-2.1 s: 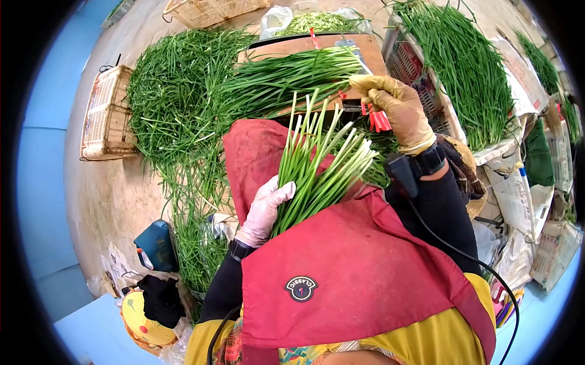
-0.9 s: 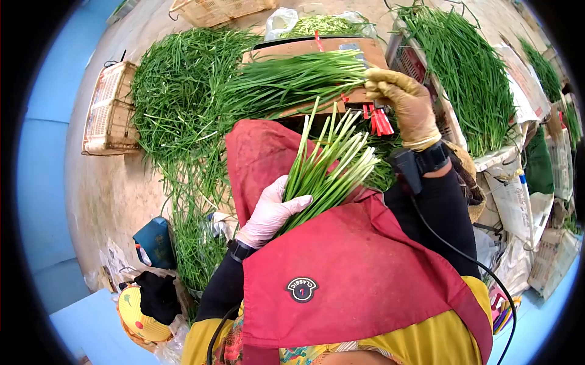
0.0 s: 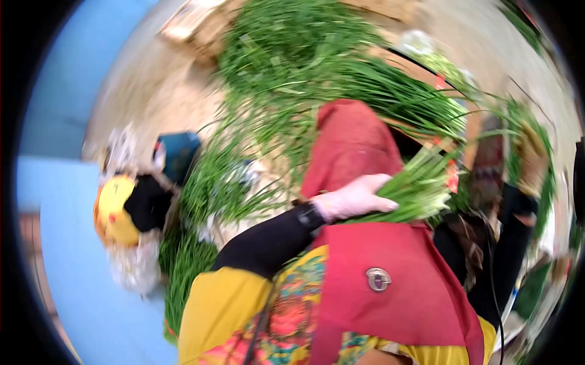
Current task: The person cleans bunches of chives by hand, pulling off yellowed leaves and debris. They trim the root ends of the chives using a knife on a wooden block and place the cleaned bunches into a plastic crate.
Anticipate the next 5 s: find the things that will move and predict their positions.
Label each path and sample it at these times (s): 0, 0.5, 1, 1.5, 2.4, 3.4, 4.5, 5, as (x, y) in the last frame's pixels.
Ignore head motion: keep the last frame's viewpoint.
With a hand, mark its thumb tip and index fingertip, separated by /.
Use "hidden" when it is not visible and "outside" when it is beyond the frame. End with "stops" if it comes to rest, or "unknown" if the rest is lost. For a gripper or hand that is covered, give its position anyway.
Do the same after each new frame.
bunch of cleaned chives: (411, 192) (391, 201) (387, 201) (382, 201) (421, 204) (419, 209) (497, 212) (552, 255)
loose chive stalk: (484, 137) (440, 28) (165, 184) hidden hidden hidden hidden hidden
left hand: (396, 206)/(401, 190) (378, 213)/(387, 198) (349, 227)/(368, 202) (364, 218)/(380, 202) (411, 209)/(410, 198) (429, 185)/(421, 187) (484, 245)/(540, 209) (415, 120)/(437, 79)

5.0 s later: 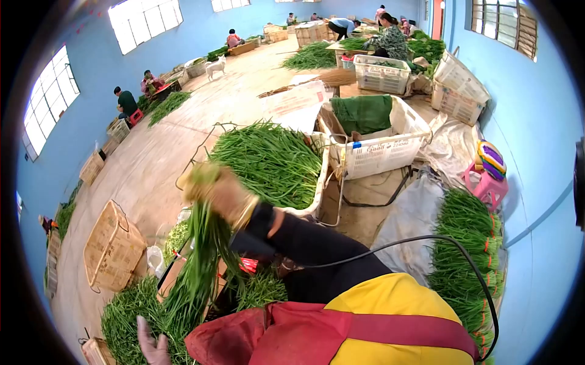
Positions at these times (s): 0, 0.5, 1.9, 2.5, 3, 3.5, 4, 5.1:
bunch of cleaned chives: (203, 246) (167, 283) (183, 269) (184, 275) (184, 275) (182, 276) stops
left hand: (168, 335)/(146, 317) (182, 281)/(157, 269) (194, 270)/(176, 250) (189, 267)/(176, 259) (196, 275)/(174, 258) stops
right hand: (186, 185)/(189, 181) (138, 262)/(135, 248) (199, 239)/(198, 233) (190, 250)/(189, 248) (192, 238)/(188, 237) (213, 278)/(215, 279) (214, 253)/(210, 252) (203, 263)/(204, 265)

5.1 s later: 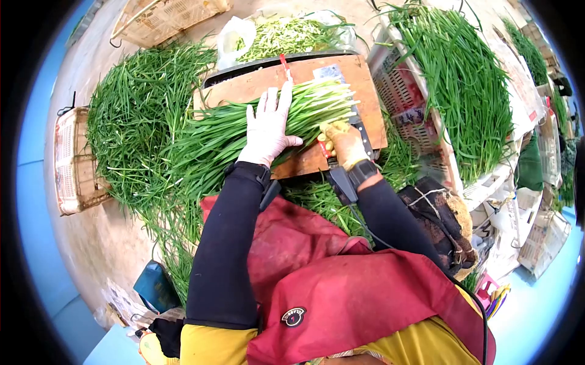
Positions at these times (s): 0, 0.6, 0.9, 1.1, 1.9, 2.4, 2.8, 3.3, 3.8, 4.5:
bunch of cleaned chives: (270, 123) (260, 128) (264, 128) (267, 128) (235, 122) (256, 108) (249, 111) (257, 104) (270, 108) (289, 116)
stack of aligned chives: (265, 132) (265, 132) (265, 132) (265, 132) (246, 132) (241, 129) (237, 129) (245, 124) (258, 123) (269, 125)
red tie strip: (286, 68) (286, 68) (321, 146) (321, 145) (305, 125) (293, 121) (284, 109) (297, 92) (300, 98) (307, 107)
right hand: (325, 124)/(323, 127) (367, 180)/(363, 176) (334, 157)/(332, 149) (327, 154)/(328, 150) (301, 107)/(300, 105) (292, 64)/(298, 63) (286, 88)/(285, 82) (300, 102)/(300, 103) (333, 77)/(329, 70) (385, 79)/(382, 67)

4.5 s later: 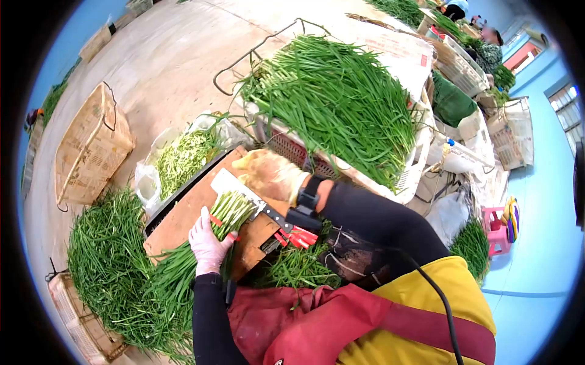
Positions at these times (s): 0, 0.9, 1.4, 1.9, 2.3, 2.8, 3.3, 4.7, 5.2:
bunch of long leafy chives: hidden (313, 116) (298, 110) (290, 109) (300, 109) (313, 102) (326, 106) (463, 65) (484, 189)
red tie strip: (218, 222) (194, 199) stops
left hand: (233, 233)/(203, 206) (237, 241)/(201, 196) (279, 128)/(259, 111) (276, 101)/(261, 99) (291, 97)/(275, 87) (302, 78)/(281, 72) (294, 82)/(295, 80) (307, 117)/(293, 91) unknown
right hand: (244, 177)/(239, 166) (292, 85)/(298, 75) (266, 89)/(279, 77) (275, 74)/(268, 74) (281, 89)/(279, 66) (307, 77)/(296, 65) (317, 78)/(311, 69) (529, 79)/(530, 72) (542, 144)/(532, 117)

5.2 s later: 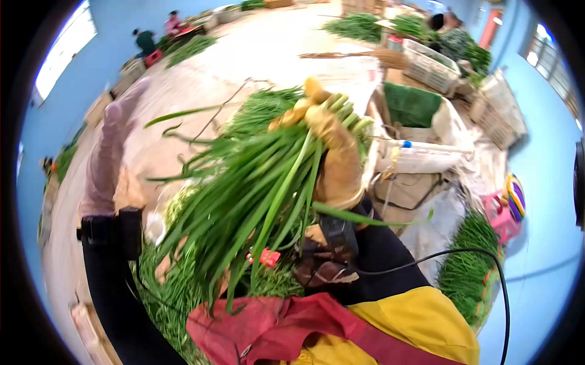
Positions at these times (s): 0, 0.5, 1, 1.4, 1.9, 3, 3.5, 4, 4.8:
bunch of long leafy chives: (261, 178) (256, 248) (278, 207) (277, 243) (281, 254) (261, 206) (248, 240) (257, 320) (292, 318)
loose chive leaves: hidden hidden (242, 313) hidden hidden outside outside hidden hidden
left hand: (116, 103)/(153, 82) (194, 299)/(226, 292) (224, 333)/(230, 332) (237, 331)/(239, 320) (235, 322)/(238, 312) outside outside outside/(129, 351) outside/(294, 348)
right hand: (317, 113)/(306, 98) (312, 158)/(303, 152) (365, 142)/(357, 136) (350, 165)/(340, 153) (348, 177)/(336, 162) (323, 148)/(316, 143) (311, 159)/(302, 153) (274, 260)/(253, 225) (297, 255)/(291, 232)

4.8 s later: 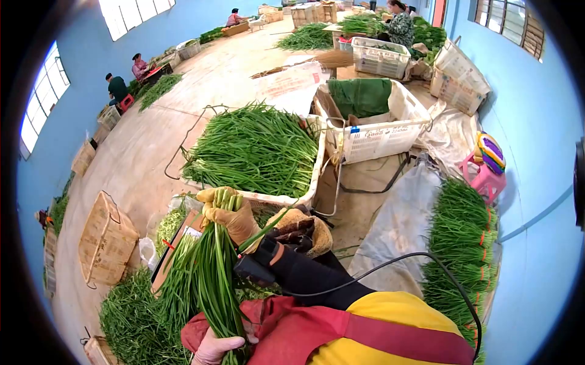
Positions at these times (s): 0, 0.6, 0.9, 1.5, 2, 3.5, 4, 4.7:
bunch of long leafy chives: (218, 269) (210, 304) (212, 328) (209, 332) (210, 337) (217, 343) (213, 338) (203, 333)
left hand: (238, 338)/(242, 315) (193, 344)/(184, 337) (200, 359)/(188, 347) (208, 364)/(201, 358) outside/(193, 364) outside outside outside
right hand: (208, 209)/(204, 193) (222, 240)/(218, 240) (238, 277)/(228, 265) (213, 311)/(212, 304) (221, 305)/(225, 297) (214, 306)/(219, 308) (224, 295)/(221, 293) (216, 271)/(207, 271)

